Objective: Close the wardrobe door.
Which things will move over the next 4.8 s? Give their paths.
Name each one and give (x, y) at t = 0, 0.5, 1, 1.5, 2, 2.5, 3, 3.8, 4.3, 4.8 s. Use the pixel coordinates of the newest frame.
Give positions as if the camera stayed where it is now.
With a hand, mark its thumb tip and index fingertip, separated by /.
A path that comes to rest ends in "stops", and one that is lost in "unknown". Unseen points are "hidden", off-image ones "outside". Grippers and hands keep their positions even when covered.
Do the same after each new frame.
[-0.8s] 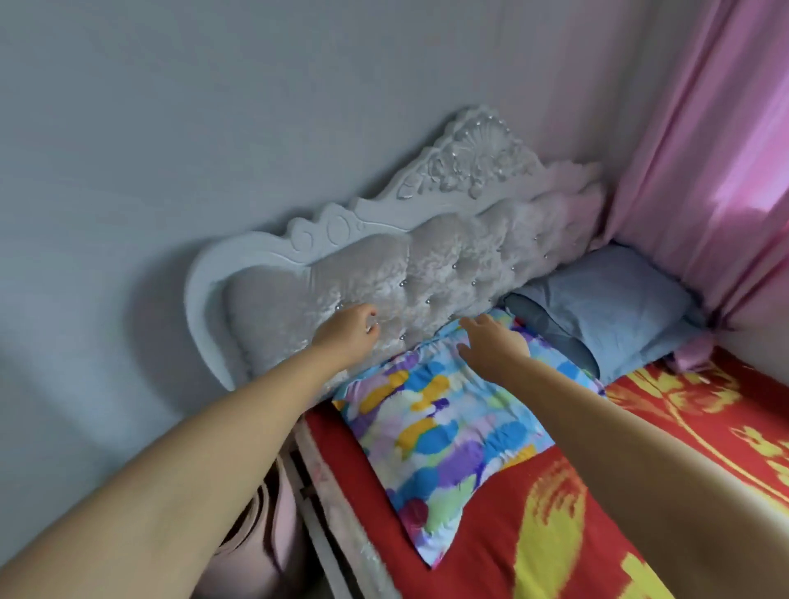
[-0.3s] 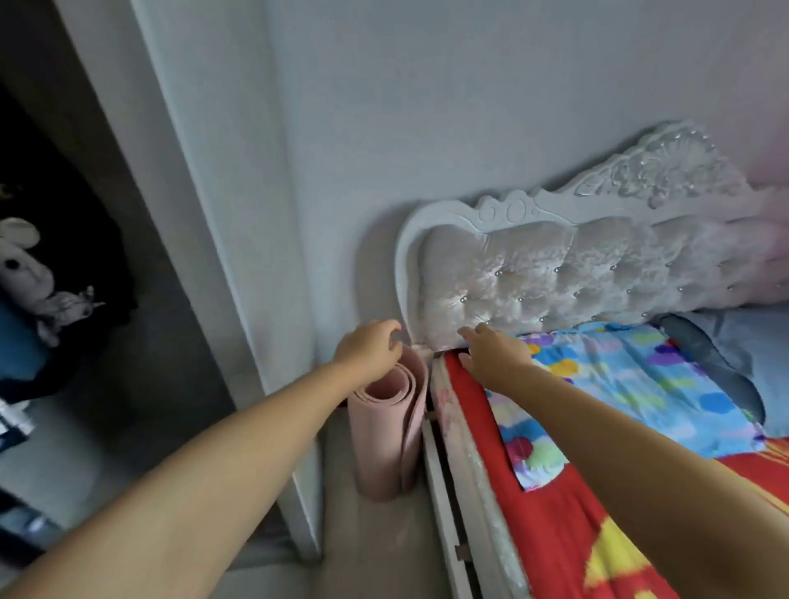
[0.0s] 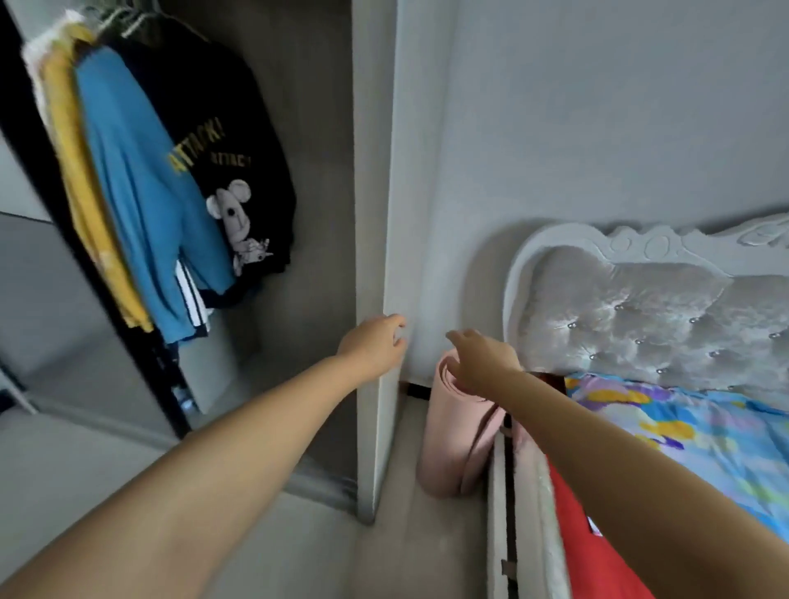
gray sliding wardrobe door with white stripe: (31, 241) (31, 241) (31, 241) (31, 241) outside outside (15, 101) (209, 138) (260, 146) (302, 157)
left hand: (401, 334)/(404, 320) (142, 394)/(147, 377) outside outside outside (6, 96)/outside (56, 116)/(50, 66) (148, 145)/(126, 68) (224, 158)/(211, 76) (281, 165)/(280, 86)
right hand: (450, 354)/(449, 337) (238, 384)/(241, 361) (3, 311)/(18, 299) (2, 194)/(10, 185) outside/(25, 84) (19, 119)/(45, 96) (103, 134)/(131, 116) (172, 163)/(210, 162) (246, 175)/(293, 177) (301, 185)/(346, 187)

